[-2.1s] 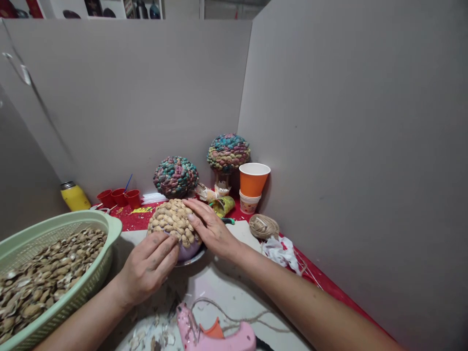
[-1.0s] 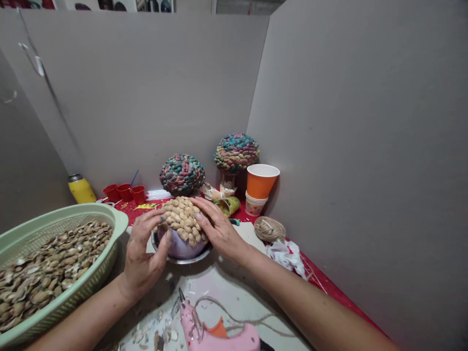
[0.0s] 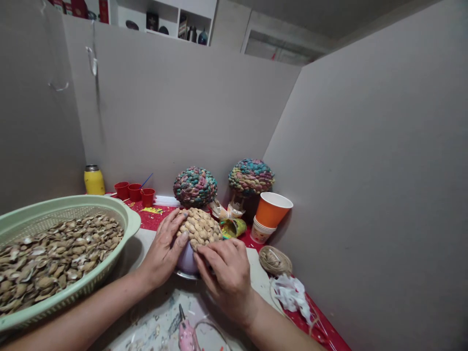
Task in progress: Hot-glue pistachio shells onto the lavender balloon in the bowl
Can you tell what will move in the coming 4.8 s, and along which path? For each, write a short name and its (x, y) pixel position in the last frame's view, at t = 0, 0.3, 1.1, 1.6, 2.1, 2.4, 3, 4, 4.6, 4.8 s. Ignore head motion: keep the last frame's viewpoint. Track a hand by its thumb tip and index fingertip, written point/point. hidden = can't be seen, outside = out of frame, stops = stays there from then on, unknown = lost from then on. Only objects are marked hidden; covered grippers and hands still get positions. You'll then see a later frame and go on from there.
left hand: (185, 233)/(186, 215) (184, 234)/(187, 216) (187, 239)/(187, 215) stops
right hand: (201, 255)/(197, 249) (202, 254)/(198, 252) (224, 239)/(223, 224) (217, 227)/(209, 212) (217, 227)/(209, 213) (217, 228)/(209, 214) (200, 252)/(210, 214) (200, 249)/(210, 214) stops

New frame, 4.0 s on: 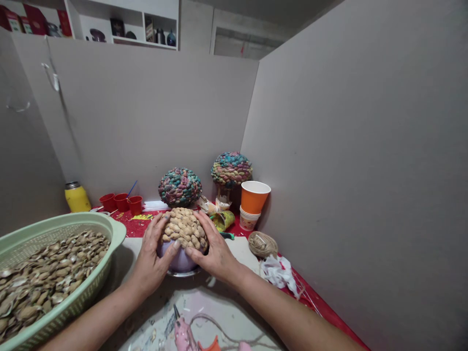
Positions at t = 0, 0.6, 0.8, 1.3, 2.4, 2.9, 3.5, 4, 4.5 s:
pink hot glue gun: (185, 337) (185, 337) (185, 337) (185, 337) (185, 337) (185, 337) outside outside (219, 334)
shell-covered lavender balloon: (184, 238) (183, 239) (184, 238) (184, 238) (182, 240) (181, 244) (177, 245) stops
loose length of jute twine: (222, 331) (222, 331) (222, 331) (222, 331) (222, 331) (222, 331) (222, 331) (222, 331) (221, 313)
left hand: (174, 241)/(170, 217) (175, 242)/(170, 217) (176, 243)/(170, 217) (176, 241)/(171, 217) (154, 232)/(154, 222) (152, 238)/(152, 226) (147, 236)/(148, 225) stops
right hand: (187, 250)/(193, 213) (186, 246)/(193, 214) (186, 246)/(193, 214) (186, 247)/(193, 213) (207, 218)/(200, 211) (202, 222)/(200, 211) outside outside unknown

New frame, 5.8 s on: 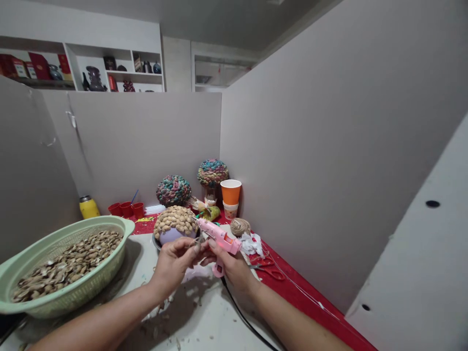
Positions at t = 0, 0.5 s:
pink hot glue gun: (220, 239) (307, 191)
loose length of jute twine: (201, 248) (233, 269)
left hand: (201, 246)/(200, 252) (221, 231)/(219, 237)
right hand: (210, 240)/(202, 251) (289, 184)/(281, 195)

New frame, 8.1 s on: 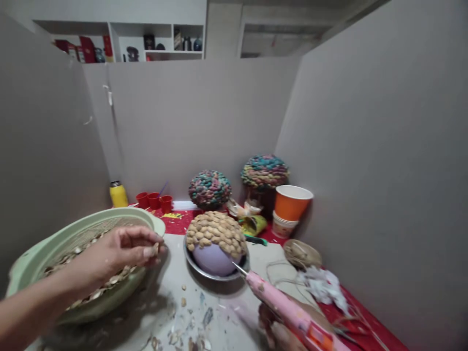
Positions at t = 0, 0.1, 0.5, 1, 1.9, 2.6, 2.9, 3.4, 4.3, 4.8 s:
pink hot glue gun: hidden (306, 318) (310, 317) (304, 314) (311, 311) (300, 308) (293, 315) (292, 307) (293, 313) (294, 311)
pistachio shell: (157, 248) (177, 261) (209, 249) (212, 250) (219, 252) (269, 316) (268, 327) (266, 328) (260, 318) (264, 320)
left hand: (154, 254)/(157, 244) (175, 266)/(177, 255) (207, 254)/(208, 250) (211, 252)/(218, 245) (216, 252)/(213, 234) (272, 316)/(262, 308) (272, 330)/(262, 323) (265, 328)/(260, 319) (268, 328)/(252, 310) (263, 322)/(259, 317)

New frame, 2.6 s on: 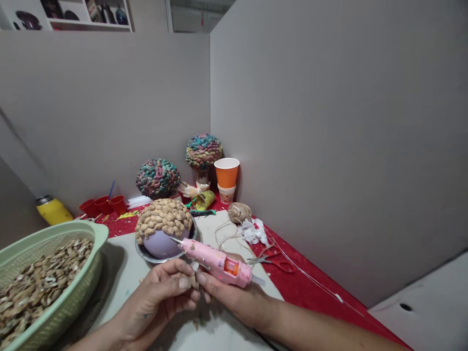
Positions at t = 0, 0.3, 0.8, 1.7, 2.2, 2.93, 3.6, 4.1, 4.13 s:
pink hot glue gun: (217, 263) (212, 272) (211, 265) (212, 270) (214, 268) (213, 266) (219, 265) (219, 256) (218, 254)
pistachio shell: (195, 281) (193, 291) (192, 292) (189, 286) (192, 286) (193, 288) (189, 278) (176, 254) (175, 253)
left hand: (194, 281)/(191, 276) (194, 292)/(190, 290) (189, 294)/(190, 287) (195, 291)/(188, 281) (190, 288)/(192, 284) (190, 289)/(191, 283) (191, 280)/(183, 274) (177, 256)/(171, 253) (176, 255)/(170, 252)
right hand: (195, 275)/(202, 283) (191, 291)/(197, 292) (190, 287)/(200, 305) (192, 285)/(194, 288) (193, 285)/(200, 290) (191, 284)/(194, 285) (200, 274)/(206, 281) (201, 262)/(210, 273) (201, 260)/(208, 270)

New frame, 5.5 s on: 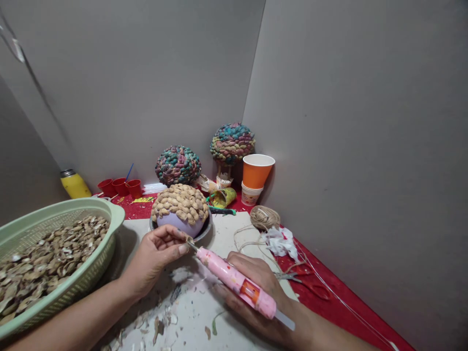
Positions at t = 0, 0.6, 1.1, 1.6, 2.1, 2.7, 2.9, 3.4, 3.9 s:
left hand: (190, 247)/(181, 239) (190, 249)/(183, 241) (190, 249)/(183, 241) (189, 247)/(182, 239) (187, 246)/(180, 233) (186, 244)/(178, 230) (187, 243)/(177, 228) (185, 241)/(175, 224) (184, 241)/(174, 223)

